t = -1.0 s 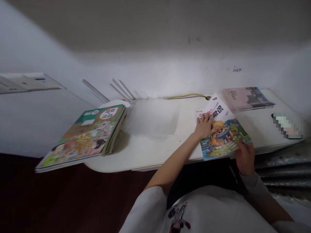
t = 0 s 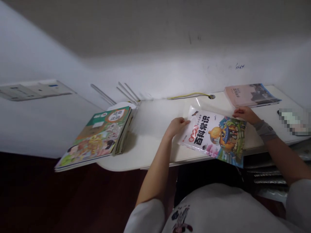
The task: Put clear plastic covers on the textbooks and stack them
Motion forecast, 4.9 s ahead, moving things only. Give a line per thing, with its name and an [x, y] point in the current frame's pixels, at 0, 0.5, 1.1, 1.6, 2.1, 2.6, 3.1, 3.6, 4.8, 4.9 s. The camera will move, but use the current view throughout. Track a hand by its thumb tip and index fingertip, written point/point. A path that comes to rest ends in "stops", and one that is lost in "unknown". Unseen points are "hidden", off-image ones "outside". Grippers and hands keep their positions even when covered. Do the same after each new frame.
white encyclopedia book with clear jacket: [215, 135] [214, 135] [214, 136] [214, 134] [216, 136] [215, 136] [211, 129] [213, 131] [210, 131] [211, 131]
left hand: [191, 121]/[184, 126] [187, 123]/[183, 127] [187, 123]/[183, 128] [185, 123]/[183, 123] [195, 122]/[191, 119] [196, 111]/[196, 111] [183, 115]/[183, 111] [205, 119]/[196, 114] [208, 120]/[205, 113] [206, 121]/[204, 114]
right hand: [233, 115]/[234, 115] [213, 112]/[210, 111] [201, 111]/[198, 111] [205, 95]/[206, 97] [235, 132]/[236, 125] [242, 122]/[244, 124] [229, 108]/[227, 107] [227, 108]/[226, 107] [211, 118]/[210, 113] [212, 120]/[210, 113]

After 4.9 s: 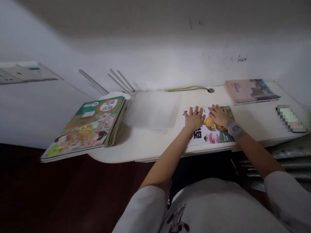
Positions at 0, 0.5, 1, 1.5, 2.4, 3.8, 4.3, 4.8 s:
left hand: [204, 116]/[202, 109] [191, 115]/[184, 110] [182, 109]/[178, 102] [185, 107]/[184, 105] [182, 107]/[182, 107] [199, 114]/[199, 107] [189, 108]/[187, 110] [182, 112]/[180, 117]
right hand: [210, 115]/[209, 108] [217, 114]/[218, 107] [217, 111]/[218, 105] [217, 108]/[216, 104] [231, 101]/[231, 102] [213, 115]/[211, 108] [222, 114]/[222, 106] [221, 114]/[221, 106]

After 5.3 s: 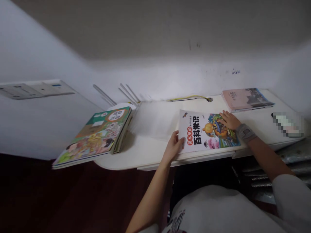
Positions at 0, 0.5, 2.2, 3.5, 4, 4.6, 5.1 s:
white encyclopedia book with clear jacket: [208, 131] [216, 119] [246, 97] [216, 101] stops
clear plastic book cover: hidden hidden hidden [187, 110] [197, 128] [197, 127] [193, 128]
left hand: [185, 138]/[183, 133] [192, 129]/[187, 124] [230, 106]/[227, 99] [183, 118]/[185, 115] [161, 144]/[161, 140] [188, 137]/[181, 127] [177, 141]/[169, 131]
right hand: [220, 121]/[220, 113] [240, 114]/[239, 109] [260, 106]/[260, 104] unknown

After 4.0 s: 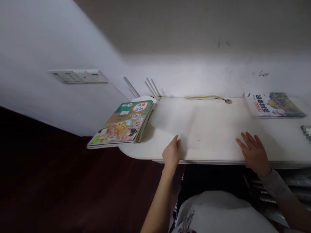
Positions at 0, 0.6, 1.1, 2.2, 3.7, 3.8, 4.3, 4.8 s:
green illustrated textbook: [123, 122] [123, 122] [123, 122] [115, 102] [190, 131] [192, 131] [202, 132] [200, 131]
clear plastic book cover: [215, 130] [214, 128] [209, 129] [210, 130] [210, 130] [210, 130] [207, 132] [207, 132]
left hand: [178, 140]/[178, 136] [205, 137]/[197, 126] [193, 139]/[185, 128] [107, 102]/[108, 103] [176, 132]/[175, 126] [180, 133]/[181, 124] [224, 144]/[230, 136] [222, 145]/[226, 139]
right hand: [242, 147]/[234, 139] [231, 144]/[231, 132] [230, 145]/[230, 133] [236, 141]/[234, 134] [234, 140]/[233, 134] [234, 140]/[233, 133] [237, 143]/[241, 136] [236, 142]/[237, 136]

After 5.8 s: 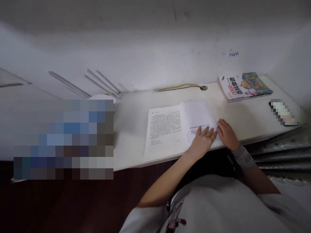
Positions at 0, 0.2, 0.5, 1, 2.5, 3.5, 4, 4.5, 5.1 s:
green illustrated textbook: [182, 128] [184, 129] [182, 128] [185, 127] [186, 127] [193, 126] [195, 124] stops
left hand: [212, 138]/[216, 132] [215, 140]/[218, 133] [189, 128]/[189, 118] [151, 133]/[146, 126] [147, 139]/[150, 130] [153, 135]/[154, 127] [155, 135]/[155, 128] [155, 135]/[155, 128] [155, 134]/[157, 126]
right hand: [217, 128]/[215, 121] [218, 128]/[216, 122] [213, 130]/[211, 123] [208, 132]/[206, 123] [206, 131]/[205, 119] [204, 128]/[203, 116] [208, 126]/[207, 114] [207, 136]/[205, 121] [205, 123]/[205, 117]

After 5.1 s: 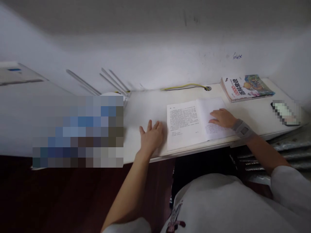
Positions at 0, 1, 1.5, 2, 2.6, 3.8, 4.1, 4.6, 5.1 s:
green illustrated textbook: [201, 122] [200, 123] [201, 122] [217, 113] [217, 120] [219, 118] [215, 118] [212, 119] [210, 119]
clear plastic book cover: [193, 124] [191, 124] [191, 124] [193, 121] [190, 122] [190, 122] [188, 123] [182, 124] [181, 124]
left hand: [161, 130]/[164, 124] [164, 126]/[165, 119] [169, 123]/[168, 124] [206, 100]/[207, 106] [205, 128]/[201, 121] [209, 129]/[203, 121] [193, 127]/[187, 117] [179, 131]/[179, 126] [185, 132]/[180, 125]
right hand: [209, 122]/[209, 116] [206, 120]/[203, 114] [201, 141]/[199, 131] unknown

